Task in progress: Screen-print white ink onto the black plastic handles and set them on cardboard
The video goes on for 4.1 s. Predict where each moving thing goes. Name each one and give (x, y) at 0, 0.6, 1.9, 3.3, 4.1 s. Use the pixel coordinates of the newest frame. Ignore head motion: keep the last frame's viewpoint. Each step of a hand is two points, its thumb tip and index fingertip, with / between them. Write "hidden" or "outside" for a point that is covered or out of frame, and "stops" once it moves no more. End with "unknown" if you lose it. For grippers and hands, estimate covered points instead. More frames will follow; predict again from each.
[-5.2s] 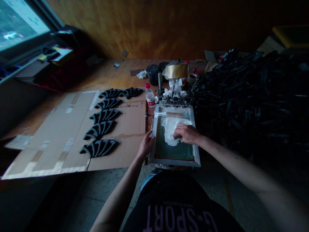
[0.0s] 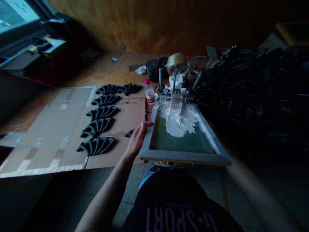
metal screen-printing frame: (180, 132) (175, 132) (189, 95) (178, 133) (175, 132)
small ink squeegee: (176, 103) (179, 140) (178, 85) (178, 85) (175, 136)
black plastic handle: hidden hidden (159, 140) (127, 140) (127, 140)
left hand: (145, 123)/(152, 124) (154, 137)/(152, 132) (167, 138)/(172, 142) (147, 131)/(152, 129) (154, 140)/(152, 134)
right hand: (198, 123)/(193, 123) (185, 138)/(180, 142) (168, 140)/(169, 139) unknown

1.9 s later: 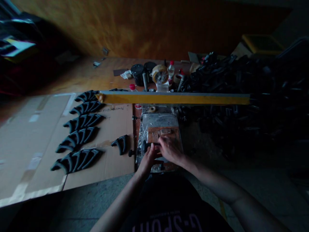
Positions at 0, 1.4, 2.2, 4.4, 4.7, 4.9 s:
metal screen-printing frame: (174, 99) (167, 136) (165, 136) (176, 97) (168, 136) (164, 136)
small ink squeegee: (162, 90) (162, 90) (164, 140) hidden (163, 109) (163, 117)
black plastic handle: (147, 146) (114, 149) stops
black plastic handle: (157, 144) hidden hidden (108, 155) stops
left hand: (154, 143)/(161, 147) (133, 139)/(139, 136) (143, 146)/(141, 140) (118, 106)/(131, 102) (131, 136)/(137, 132) (143, 143)/(139, 137)

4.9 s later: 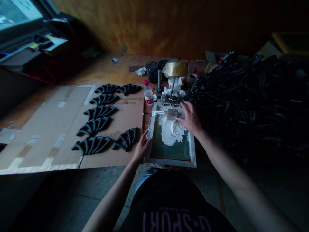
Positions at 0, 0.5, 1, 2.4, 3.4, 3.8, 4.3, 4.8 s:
metal screen-printing frame: (171, 135) (171, 134) (175, 134) (173, 97) (174, 135) (171, 134) (180, 122) (193, 106)
small ink squeegee: (172, 115) (173, 132) (174, 108) (174, 108) (174, 108) (171, 134) (174, 137) (174, 91)
black plastic handle: hidden hidden hidden (256, 117) hidden hidden hidden (171, 136)
left hand: (151, 138)/(147, 132) (151, 138)/(149, 133) (141, 126)/(148, 125) (122, 145)/(121, 150) (146, 134)/(148, 131) (151, 141)/(148, 135) unknown
right hand: (181, 117)/(181, 109) (177, 136)/(174, 138) (182, 108)/(181, 98) (250, 119)/(250, 114) unknown

